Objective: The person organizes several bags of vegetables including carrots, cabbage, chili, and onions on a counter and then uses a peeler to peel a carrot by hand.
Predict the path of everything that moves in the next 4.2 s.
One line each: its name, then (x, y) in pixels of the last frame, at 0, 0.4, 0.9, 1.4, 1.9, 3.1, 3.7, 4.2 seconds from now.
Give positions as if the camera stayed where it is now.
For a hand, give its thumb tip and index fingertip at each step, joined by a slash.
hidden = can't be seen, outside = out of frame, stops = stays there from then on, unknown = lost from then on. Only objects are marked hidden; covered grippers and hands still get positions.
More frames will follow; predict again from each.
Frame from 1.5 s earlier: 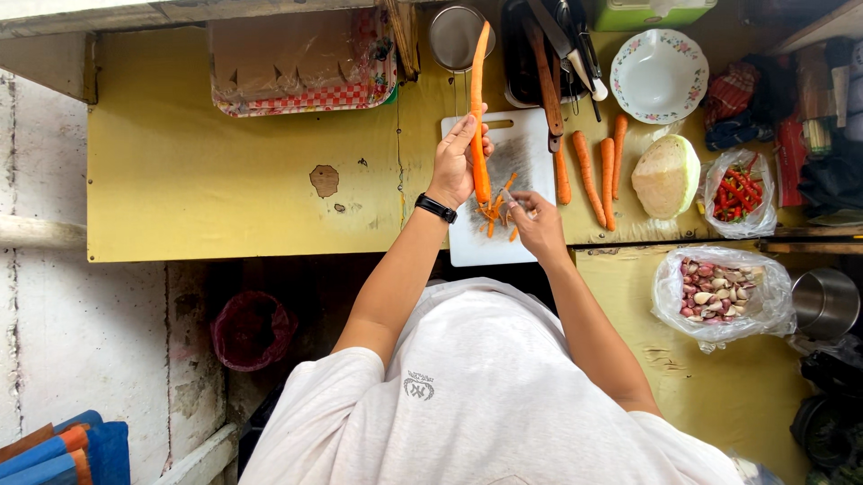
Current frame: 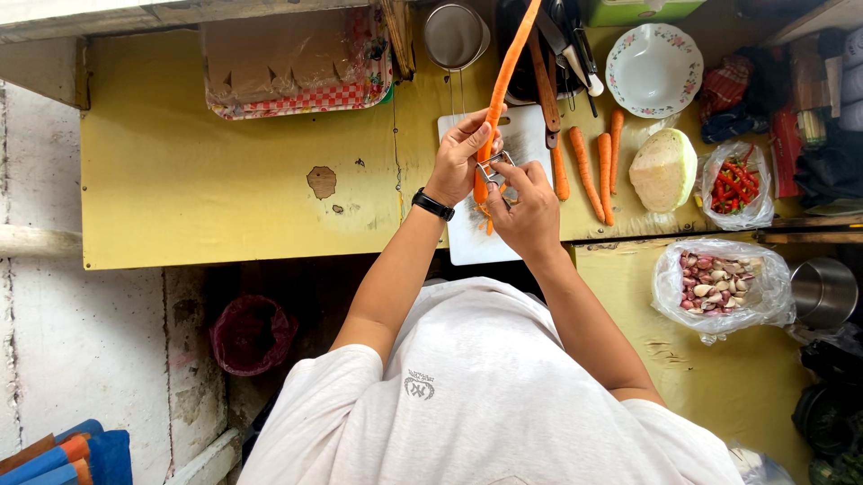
long thin carrot: (498, 101) (498, 99) (487, 91) (497, 98) (484, 95) (462, 117) (494, 138) (504, 147)
metal vegetable peeler: (496, 170) (493, 176) (485, 189) (490, 176) (489, 184) (512, 202) (550, 185) (543, 164)
left hand: (485, 124)/(500, 108) (488, 126)/(499, 108) (482, 124)/(489, 105) (488, 132)/(497, 116) (477, 121)/(489, 105) (451, 123)/(465, 119) (486, 160)/(492, 143) (493, 163)/(490, 158)
right hand: (492, 188)/(494, 166) (487, 193)/(489, 171) (481, 208)/(484, 189) (484, 198)/(487, 178) (482, 208)/(485, 187) (513, 209)/(508, 201) (560, 180)/(539, 183) (533, 170)/(540, 158)

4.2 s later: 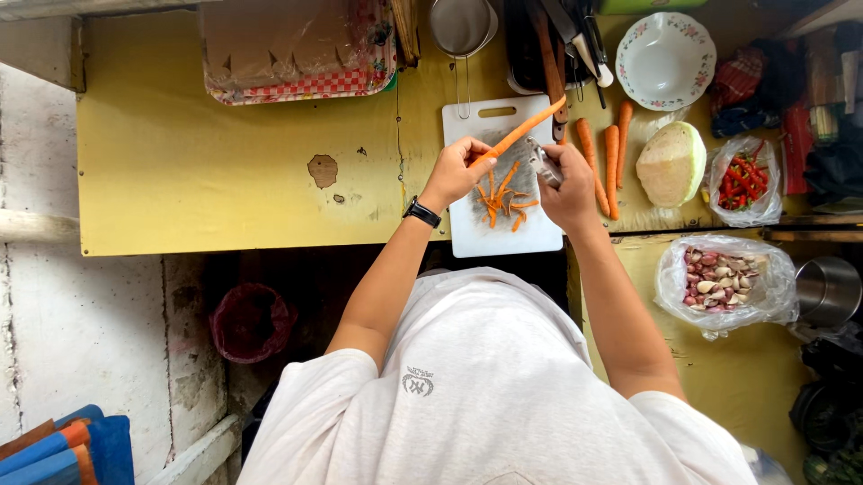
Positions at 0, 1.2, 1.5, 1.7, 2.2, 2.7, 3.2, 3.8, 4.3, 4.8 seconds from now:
long thin carrot: (506, 143) (490, 194) (489, 206) (482, 198) (472, 186) (464, 178) (476, 177) (495, 171) (495, 182) (493, 189)
metal vegetable peeler: (543, 163) (508, 190) (510, 194) (499, 193) (548, 194) (537, 193) (538, 201) stops
white-handled kitchen knife: (576, 39) (576, 39) (576, 39) (576, 39) (576, 39) (576, 39) (576, 39) (593, 27) (609, 76) (595, 204)
left hand: (494, 159)/(491, 154) (494, 198)/(490, 192) (489, 202)/(486, 197) (486, 204)/(483, 198) (459, 192)/(455, 186) (451, 188)/(449, 181) (451, 200)/(458, 186) (465, 192)/(473, 175) (466, 193)/(472, 183) (469, 196)/(472, 186)
right hand: (534, 166)/(541, 154) (500, 197)/(513, 184) (496, 203)/(508, 190) (499, 204)/(507, 192) (539, 202)/(557, 196) (522, 205)/(552, 197) (568, 102)/(592, 75) (578, 88)/(599, 73) (595, 113)/(590, 119) (550, 212)/(537, 217)

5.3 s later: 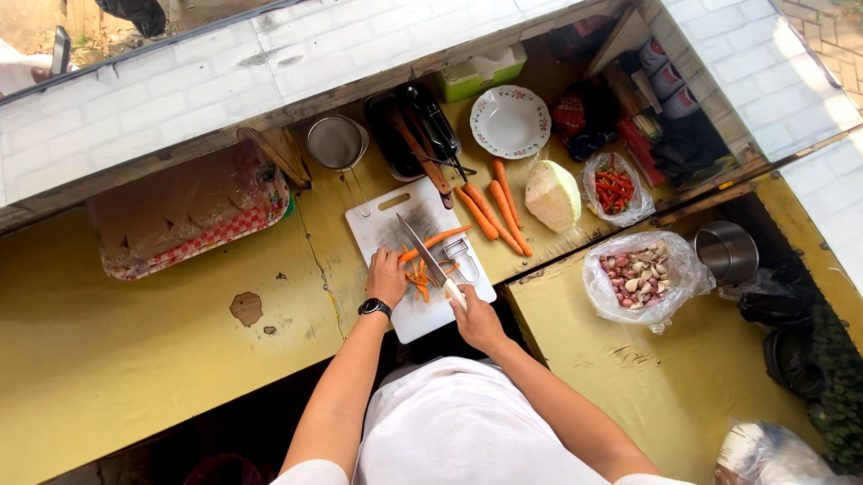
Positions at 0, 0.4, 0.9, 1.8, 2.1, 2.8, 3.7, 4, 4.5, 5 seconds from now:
long thin carrot: (419, 249) (418, 250) (422, 250) (436, 239) (436, 239) (436, 239) (436, 239) (441, 234) (433, 229) (424, 248)
short thick carrot piece: hidden hidden hidden (374, 264) (384, 286) (368, 304) (396, 221) stops
metal vegetable peeler: (460, 257) (460, 257) (460, 257) (460, 257) (460, 257) (460, 257) (456, 255) (464, 252) (457, 262) (436, 247)
white-handled kitchen knife: (433, 264) (420, 267) (419, 267) (412, 255) (404, 254) (368, 262) (362, 248) stops
left hand: (402, 264)/(401, 257) (404, 266)/(401, 260) (403, 268)/(403, 261) (381, 261)/(371, 262) (379, 257)/(376, 254) (357, 283)/(351, 278) (403, 231)/(400, 216) (428, 237)/(420, 229) (433, 246)/(436, 237) (419, 252)/(427, 245)
right hand: (453, 303)/(458, 292) (436, 306)/(439, 283) (437, 308)/(440, 283) (432, 294)/(432, 285) (427, 291)/(425, 277) (391, 302)/(393, 274) (447, 270)/(456, 258) (460, 262)/(471, 252) (460, 268)/(463, 251) (434, 258)/(430, 239)

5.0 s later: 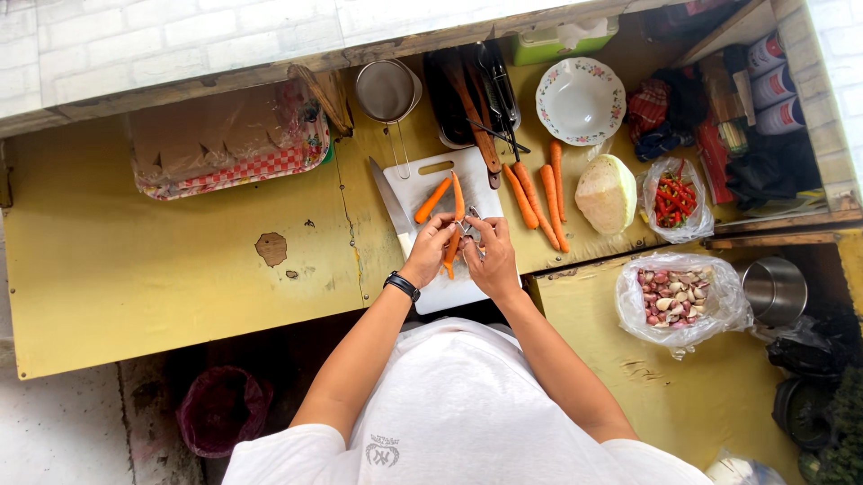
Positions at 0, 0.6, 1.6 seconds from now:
long thin carrot: (457, 222) (444, 223) (433, 205)
metal vegetable peeler: (471, 226) (457, 216) (440, 243)
left hand: (450, 224)/(460, 217) (440, 219)/(445, 207) (427, 208)/(434, 198)
right hand: (466, 239)/(468, 218) (451, 229)/(453, 209) (442, 257)/(442, 235)

